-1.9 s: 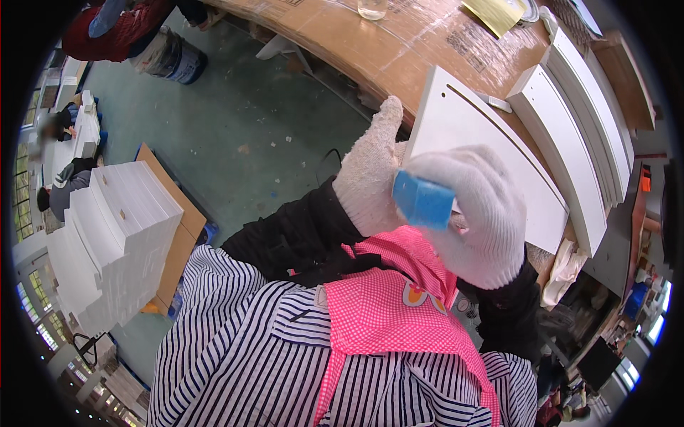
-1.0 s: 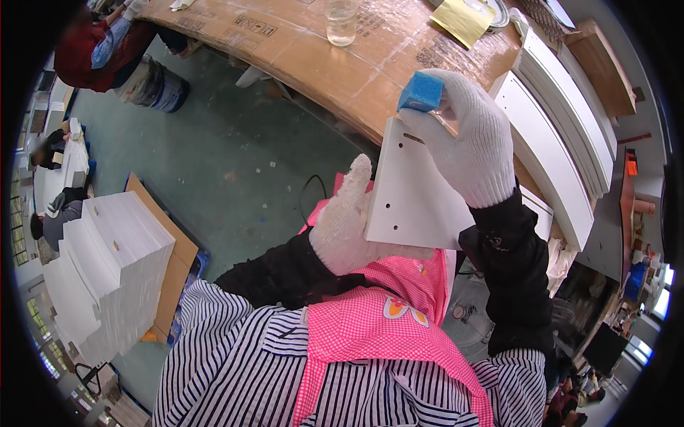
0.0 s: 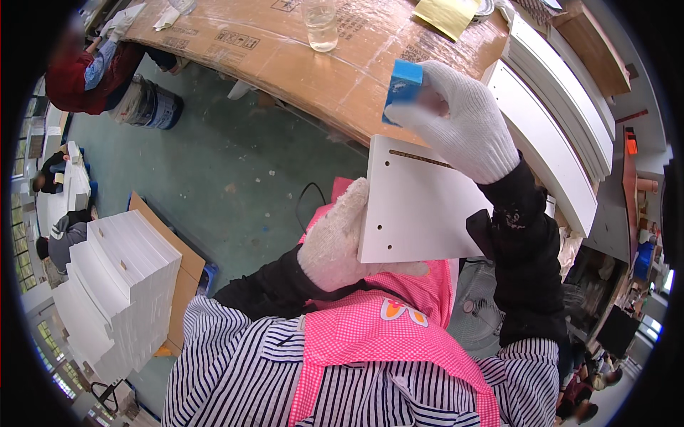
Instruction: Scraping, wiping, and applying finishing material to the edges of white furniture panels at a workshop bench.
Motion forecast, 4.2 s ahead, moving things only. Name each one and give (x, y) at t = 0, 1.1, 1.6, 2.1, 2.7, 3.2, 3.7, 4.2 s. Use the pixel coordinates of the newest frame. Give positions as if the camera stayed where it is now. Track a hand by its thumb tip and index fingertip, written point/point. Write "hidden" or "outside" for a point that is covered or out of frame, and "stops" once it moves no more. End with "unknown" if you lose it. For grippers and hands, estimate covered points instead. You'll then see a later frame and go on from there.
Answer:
curved white grooved panel: (449, 208) (442, 221) (462, 196) (474, 199) (467, 202) (437, 189) (431, 191) (430, 192)
blue sanding block: (403, 89) (391, 125) (416, 273) (382, 269) (523, 255) (468, 275) (449, 254) (557, 255)
left hand: (362, 177)/(410, 180) (349, 158)/(428, 184) (338, 142)/(426, 172) (317, 138)/(406, 167) (352, 157)/(376, 164) (302, 160)/(323, 164) (300, 162)/(313, 165) (298, 163)/(310, 165)
right hand: (393, 111)/(400, 94) (379, 156)/(384, 125) (395, 299)/(401, 262) (384, 275)/(385, 248) (516, 254)/(526, 246) (466, 285)/(460, 267) (451, 264)/(436, 228) (563, 252)/(557, 240)

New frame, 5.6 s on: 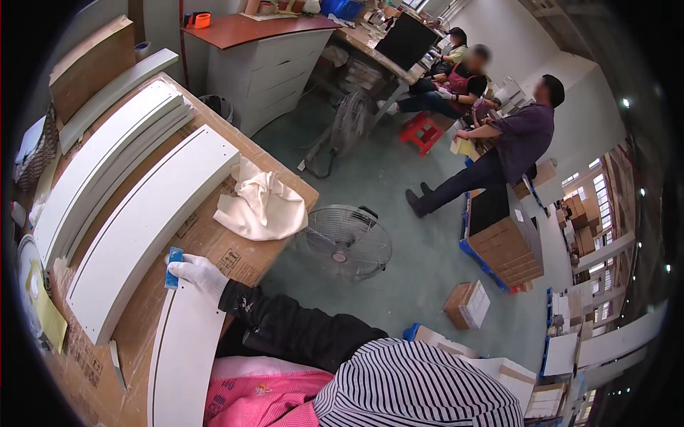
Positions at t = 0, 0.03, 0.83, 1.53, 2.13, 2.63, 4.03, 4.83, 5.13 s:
curved white grooved panel: (182, 374) (182, 373) (167, 372) (124, 374) (143, 395) (179, 383) (196, 386) stops
blue sanding block: (173, 268) (172, 269) (173, 270) (210, 332) (248, 288) (254, 275) (270, 282) (269, 283) (275, 276)
left hand: outside outside (161, 422)/(157, 415) (123, 416)/(105, 414) (147, 417)/(125, 408) (172, 398)/(171, 382) (212, 401)/(186, 382) (208, 399)/(190, 383) (222, 395)/(187, 381)
right hand: (170, 265)/(164, 261) (170, 267)/(163, 262) (170, 269)/(163, 265) (210, 328)/(197, 330) (258, 290)/(239, 294) (261, 278)/(243, 277) (275, 289)/(257, 282) (274, 288)/(258, 287) (276, 285)/(261, 272)

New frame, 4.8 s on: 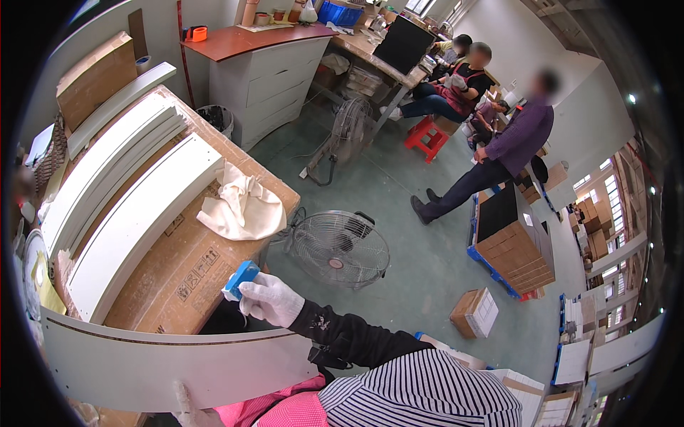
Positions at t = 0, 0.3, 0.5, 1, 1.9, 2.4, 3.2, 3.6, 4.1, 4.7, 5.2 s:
curved white grooved panel: (171, 371) (172, 369) (171, 366) (165, 368) (172, 371) (171, 370) (180, 374) (104, 340) (49, 205) (108, 155) (94, 156)
blue sanding block: (242, 280) (247, 273) (247, 280) (227, 329) (259, 339) (259, 341) (291, 291) (228, 303) (220, 227) stops
left hand: (179, 385)/(168, 370) (196, 385)/(165, 368) (187, 388)/(174, 374) (199, 389)/(185, 374) (186, 391)/(166, 380) (189, 392)/(167, 379) (169, 390)/(166, 381) (103, 361)/(97, 349) (37, 190)/(39, 197) (90, 138)/(85, 153) (110, 180)/(107, 160)
right hand: (244, 285)/(232, 284) (246, 281)/(236, 270) (247, 290)/(243, 272) (234, 334)/(224, 316) (268, 341)/(255, 330) (270, 342)/(255, 331) (300, 285)/(288, 289) (238, 298)/(227, 298) (236, 224)/(218, 226) (240, 233)/(219, 239) (236, 232)/(215, 240)

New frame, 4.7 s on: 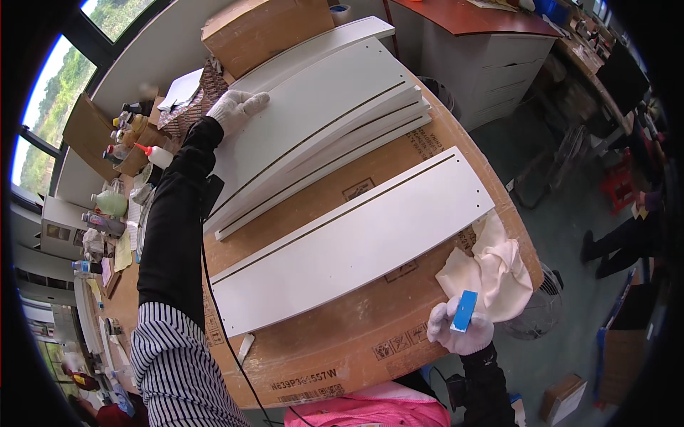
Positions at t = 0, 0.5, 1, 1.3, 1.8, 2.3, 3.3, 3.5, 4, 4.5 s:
curved white grooved panel: (299, 123) (277, 124) stops
blue sanding block: (464, 311) (462, 312) (459, 314) (476, 352) (368, 379) (236, 345) (224, 343) (224, 343) hidden hidden
curved white grooved panel: (358, 240) (358, 240) (362, 228) (344, 295) (338, 357) (347, 329) (347, 329) (347, 329) (347, 329) hidden
metal scraper blade: (245, 350) (245, 350) hidden hidden hidden (203, 369) (236, 384) (241, 386) hidden hidden
round wire floor fan: (540, 304) (540, 304) (540, 304) (540, 304) (540, 304) (540, 304) (540, 304) (540, 304) (519, 295) (550, 271)
left hand: (269, 98)/(259, 113) (308, 180)/(302, 142) (320, 297)/(320, 226) (311, 354)/(303, 292) (290, 351)/(265, 330) (207, 372)/(202, 369) (211, 367)/(212, 360) (232, 385)/(232, 374) (343, 340)/(345, 340) (309, 344)/(317, 350)
right hand: (479, 316)/(452, 311) (476, 316)/(448, 313) (470, 308)/(443, 299) (488, 338)/(464, 335) (371, 371)/(368, 349) (241, 348)/(246, 326) (545, 330)/(546, 325) (565, 306)/(564, 303) (539, 283)/(542, 287) (570, 261)/(570, 265)

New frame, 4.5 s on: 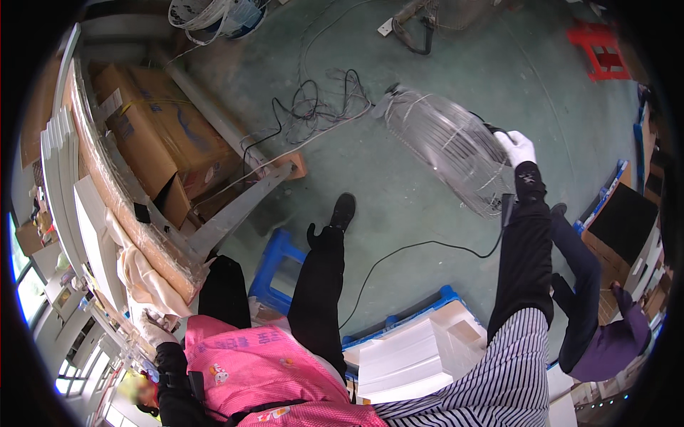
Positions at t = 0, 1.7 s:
round wire floor fan: (451, 149) (473, 130)
right hand: (495, 133)/(499, 138) (475, 72)/(502, 63)

